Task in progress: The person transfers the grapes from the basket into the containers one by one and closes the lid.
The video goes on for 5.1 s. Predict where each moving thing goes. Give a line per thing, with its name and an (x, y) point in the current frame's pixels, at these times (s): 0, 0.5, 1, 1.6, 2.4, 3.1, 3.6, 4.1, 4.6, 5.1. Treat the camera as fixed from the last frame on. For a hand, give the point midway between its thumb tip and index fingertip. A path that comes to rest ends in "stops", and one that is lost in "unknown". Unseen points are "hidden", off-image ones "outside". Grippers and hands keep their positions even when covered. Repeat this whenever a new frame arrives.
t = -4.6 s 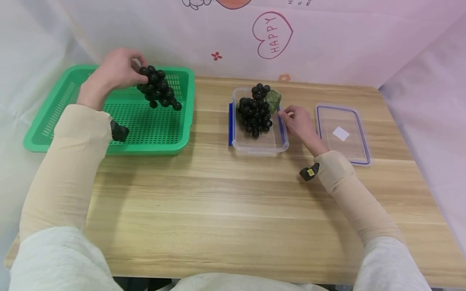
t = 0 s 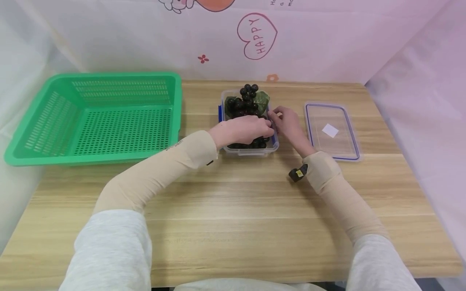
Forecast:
left hand: (266, 135) (266, 137) (266, 139) (245, 111) (229, 113) stops
right hand: (274, 114) (274, 114) (275, 114) (274, 114) (275, 114) (322, 112) (363, 127) (364, 129) (362, 133) (366, 134)

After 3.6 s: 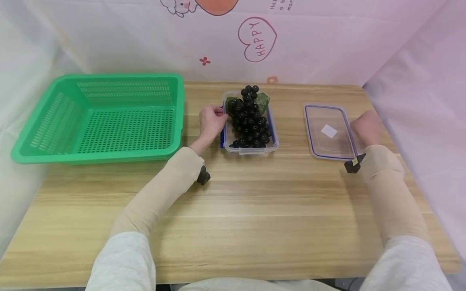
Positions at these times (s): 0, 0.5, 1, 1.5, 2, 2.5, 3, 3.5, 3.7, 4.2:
clear lid with blue seal: (331, 132) (331, 132) (330, 131) (329, 130) (325, 124) (321, 118) (313, 114) (303, 111) (299, 110) (285, 111)

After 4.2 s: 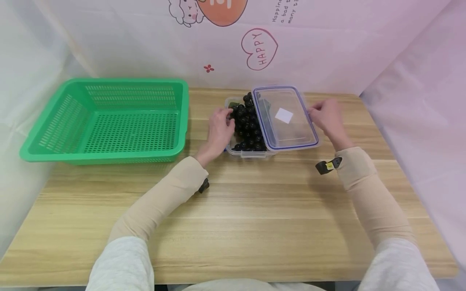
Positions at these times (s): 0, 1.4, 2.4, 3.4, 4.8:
clear lid with blue seal: (285, 117) (267, 111) (268, 82) (256, 112) (251, 122)
left hand: (238, 115) (240, 107) (238, 95) (238, 109) (234, 118)
right hand: (314, 111) (297, 102) (298, 93) (284, 109) (272, 122)

